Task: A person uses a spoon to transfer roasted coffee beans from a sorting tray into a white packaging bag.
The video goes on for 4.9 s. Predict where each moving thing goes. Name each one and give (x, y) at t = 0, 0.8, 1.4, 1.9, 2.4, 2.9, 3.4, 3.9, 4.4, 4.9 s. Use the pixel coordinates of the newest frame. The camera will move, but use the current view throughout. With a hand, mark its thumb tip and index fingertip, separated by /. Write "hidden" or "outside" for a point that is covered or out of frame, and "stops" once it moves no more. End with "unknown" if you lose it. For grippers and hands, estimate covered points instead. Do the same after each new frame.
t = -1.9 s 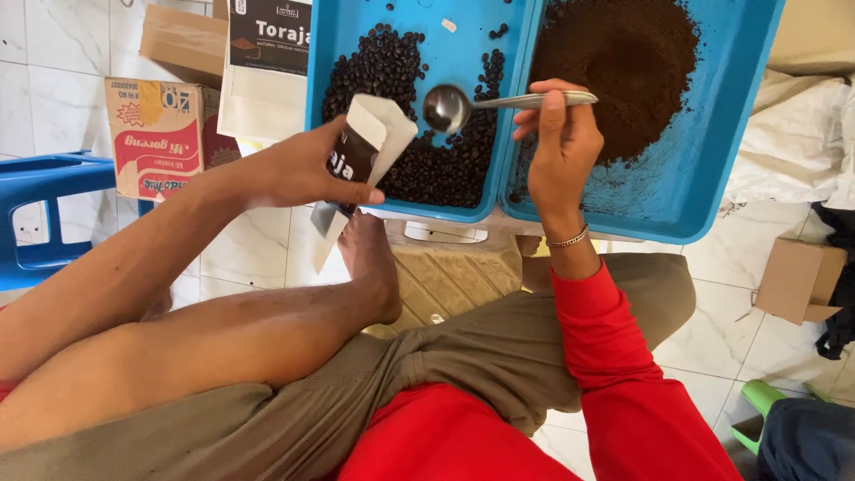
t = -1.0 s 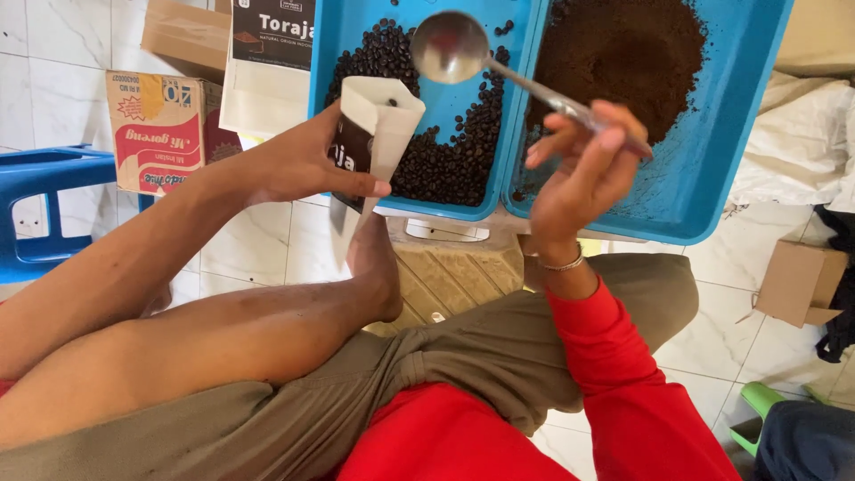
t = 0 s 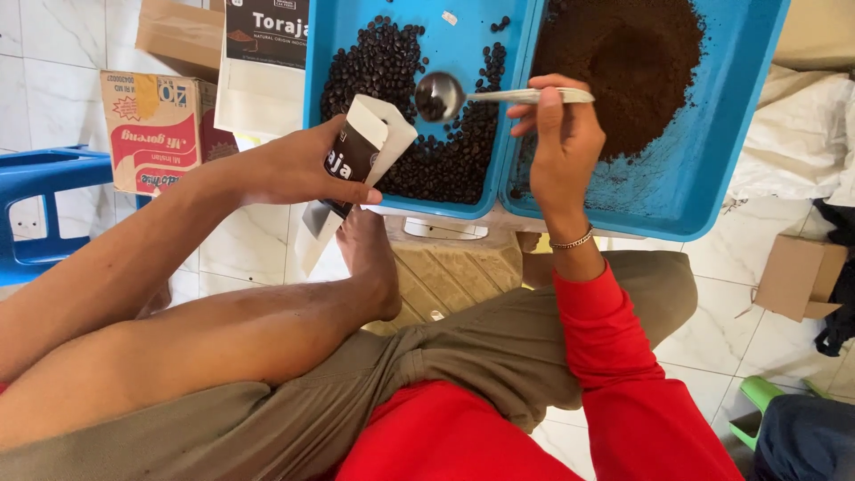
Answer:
metal spoon: (489, 96) (455, 122) (484, 70) (463, 107) (491, 84) (490, 84) (502, 92) (478, 128) (484, 124) (497, 112)
white Toraja coffee pouch with dark label: (353, 167) (352, 164) (351, 135) (352, 143) (351, 173) (352, 156) (355, 152) (355, 152) (353, 155) (354, 168)
left hand: (378, 199)/(374, 144) (392, 210)/(369, 142) (376, 170)/(359, 92) (374, 179)/(363, 106) (375, 208)/(371, 159) (381, 191)/(366, 143) (376, 184)/(368, 119) (378, 186)/(367, 129) (379, 189)/(372, 123) (378, 202)/(372, 152)
right hand: (549, 93)/(531, 87) (530, 142)/(507, 132) (519, 103)/(509, 81) (507, 104)/(491, 96) (559, 110)/(538, 90) (582, 118)/(553, 96) (549, 90)/(527, 81) (519, 105)/(498, 110) (517, 103)/(499, 113) (548, 98)/(531, 99)

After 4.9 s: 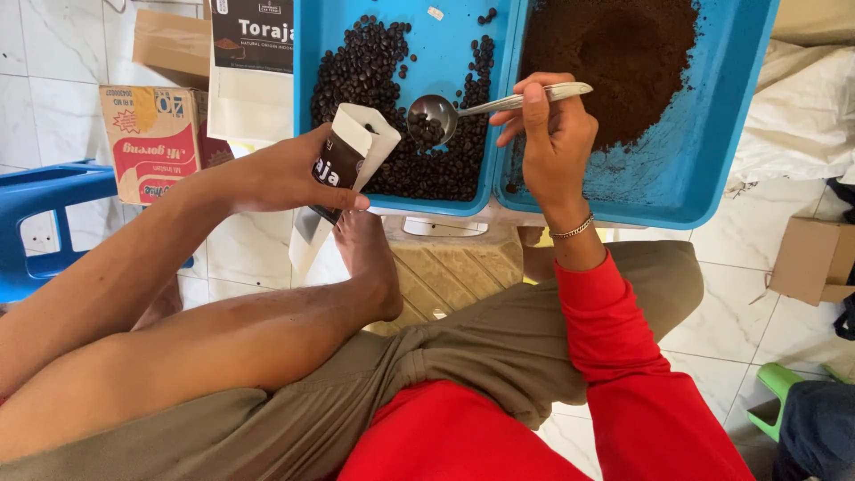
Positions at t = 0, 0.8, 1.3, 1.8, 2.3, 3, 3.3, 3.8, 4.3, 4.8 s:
metal spoon: (484, 108) (484, 91) (483, 90) (466, 106) (482, 84) (451, 132) stops
white Toraja coffee pouch with dark label: (343, 171) (342, 177) (341, 176) (342, 177) (343, 173) (347, 175) (354, 133) (288, 57) (364, 156) (333, 99)
left hand: (367, 205)/(362, 154) (365, 211)/(359, 168) (365, 212)/(359, 171) (367, 213)/(355, 173) (384, 216)/(350, 146) (371, 226)/(371, 148) (367, 200)/(379, 95) (344, 107)/(299, 30) (367, 124)/(331, 80) (385, 127)/(307, 41)
right hand: (533, 91)/(517, 93) (538, 95)/(525, 89) (540, 90)/(527, 86) (509, 134)/(500, 122) (536, 104)/(518, 94) (458, 126)/(455, 123) (461, 127)/(458, 120) (464, 125)/(460, 117) (473, 124)/(467, 121) (479, 122)/(472, 117)

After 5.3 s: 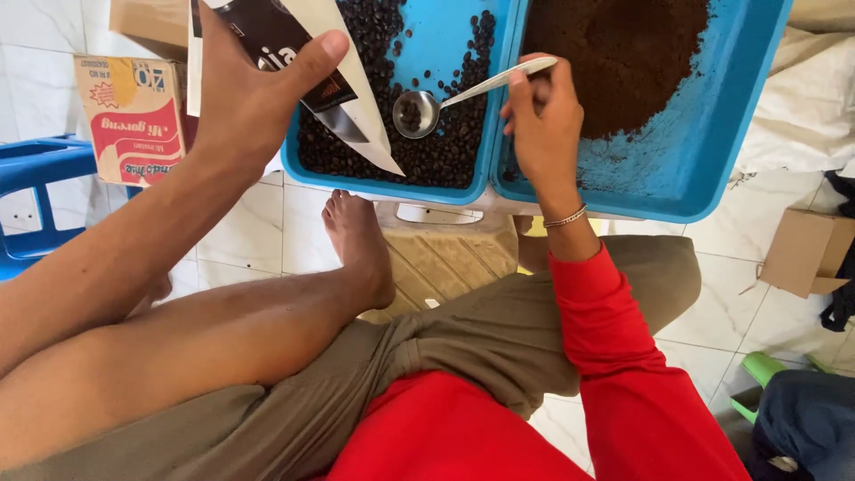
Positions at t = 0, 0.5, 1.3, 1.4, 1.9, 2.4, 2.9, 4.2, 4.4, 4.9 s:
metal spoon: (462, 96) (405, 43) stops
white Toraja coffee pouch with dark label: (314, 60) (337, 79) (371, 131) (366, 138) (362, 153) (362, 157) (362, 144) (388, 110) (390, 79) (435, 123)
left hand: (337, 42)/outside (377, 68)/(294, 14) (372, 158)/(365, 146) (364, 157)/(356, 160) (349, 149)/(345, 178) (344, 141)/(342, 147) (326, 144)/(325, 147) (336, 81)/(313, 85) (338, 88)/(315, 67) (353, 137)/(358, 145)
right hand: (517, 75)/(517, 72) (411, 175)/(412, 107) (377, 174)/(381, 179) (376, 174)/(380, 184) (382, 160)/(375, 189) (385, 156)/(372, 177) (408, 136)/(403, 143) (440, 130)/(446, 119) (437, 126)/(449, 129) (453, 118)/(454, 109)

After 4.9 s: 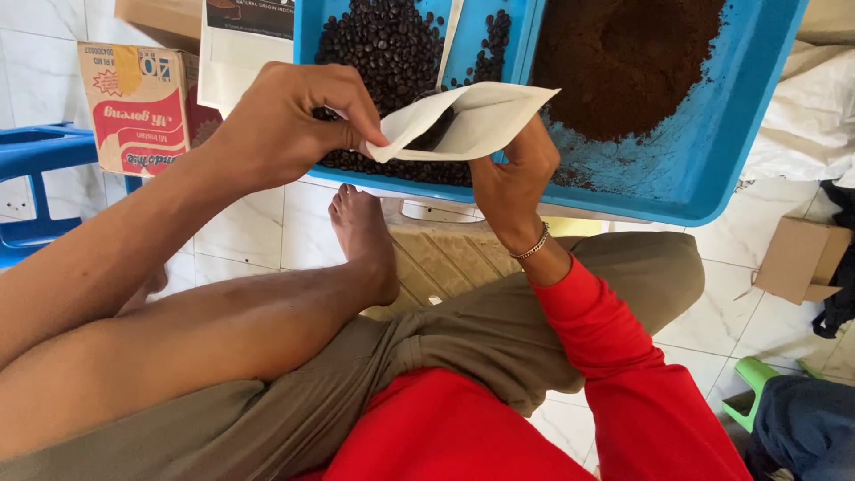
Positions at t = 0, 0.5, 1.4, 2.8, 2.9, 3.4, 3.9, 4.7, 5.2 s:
metal spoon: (448, 47) (448, 47) (448, 47) (449, 59) (451, 61) (445, 90) (480, 93) (475, 28) (464, 72)
white Toraja coffee pouch with dark label: (457, 124) (454, 71) (399, 95) (291, 39) (299, 44) (314, 51) (334, 40) (337, 40) (339, 54)
left hand: (375, 136)/(381, 144) (373, 107)/(356, 96) (432, 193)/(372, 7) (361, 123)/outside (367, 129)/outside (374, 133)/outside (388, 116)/outside (382, 106)/outside (356, 127)/outside
right hand: (473, 120)/(475, 111) (473, 114)/(483, 126) (414, 177)/(423, 175) (459, 10)/(490, 19) (466, 7)/(483, 19) (490, 29)/(490, 56) (540, 55)/(513, 92) (535, 94)/(509, 67) (517, 80)/(487, 76)

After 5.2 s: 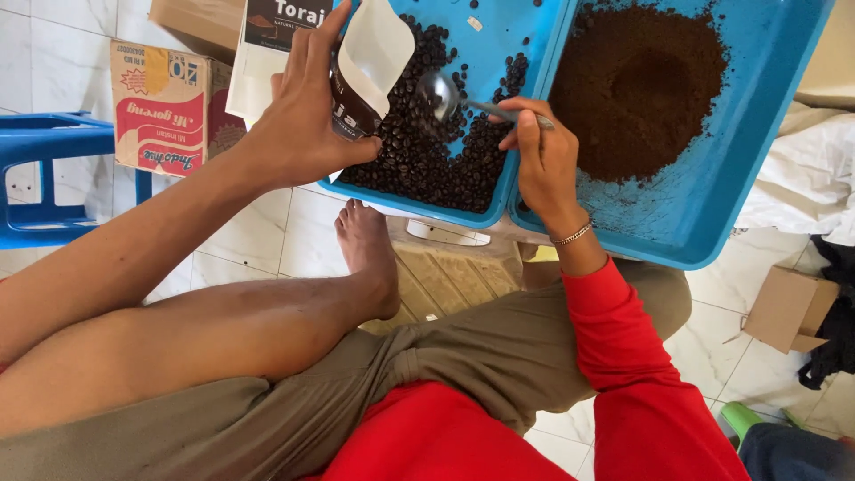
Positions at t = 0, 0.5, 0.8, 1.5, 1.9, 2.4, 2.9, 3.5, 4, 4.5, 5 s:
metal spoon: (481, 107) (481, 116) (499, 92) (500, 105) (522, 102) (529, 93) (461, 123) (517, 101) (499, 111) (490, 84) (458, 105)
white Toraja coffee pouch with dark label: (366, 77) (377, 100) (376, 99) (379, 116) (381, 135) (377, 96) (359, 73) (370, 160) (374, 149) (362, 94) (354, 87)
left hand: (374, 144)/(348, 7) (374, 168)/(367, 35) (374, 169)/(365, 37) (371, 181)/(374, 63) (374, 196)/(373, 85) (389, 166)/(372, 41) (383, 139)/(347, 4) (381, 212)/(378, 112) (401, 203)/(381, 112) (391, 148)/(363, 51) (383, 141)/(354, 41)
right hand: (527, 115)/(500, 108) (509, 120)/(501, 111) (540, 110)/(530, 100) (557, 108)/(537, 105) (593, 145)/(572, 132) (598, 172)/(582, 156) (491, 137)/(479, 128) (570, 137)/(553, 127) (568, 163)/(546, 145) (530, 121)/(512, 107) (498, 124)/(480, 112)

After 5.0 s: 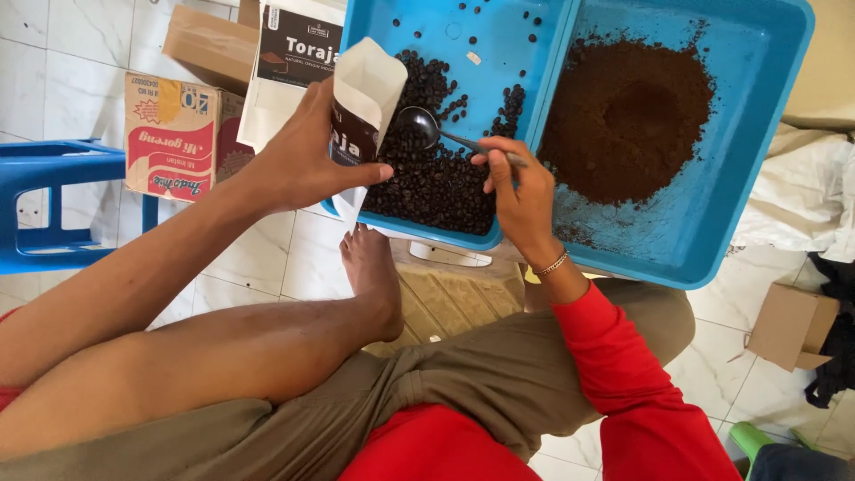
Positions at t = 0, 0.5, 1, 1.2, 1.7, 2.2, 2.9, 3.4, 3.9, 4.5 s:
metal spoon: (460, 140) (504, 125) (493, 141) (504, 119) (476, 148) (507, 135) (503, 130) (499, 145) (517, 136) (512, 124)
white Toraja coffee pouch with dark label: (361, 123) (370, 194) (375, 171) (371, 155) (369, 150) (369, 185) (372, 174) (370, 188) (370, 195) (375, 173)
left hand: (388, 173)/(361, 80) (384, 245)/(372, 159) (398, 221)/(377, 141) (402, 203)/(374, 121) (398, 202)/(368, 114) (385, 233)/(370, 147) (399, 221)/(377, 134) (390, 238)/(370, 153) (393, 245)/(370, 161) (400, 222)/(378, 146)
right hand: (497, 154)/(480, 143) (564, 154)/(545, 148) (557, 205)/(532, 183) (544, 148)/(527, 143) (517, 153)/(506, 152) (564, 181)/(547, 166) (538, 149)/(519, 147) (553, 146)/(531, 148) (577, 177)/(554, 164) (550, 148)/(534, 145)

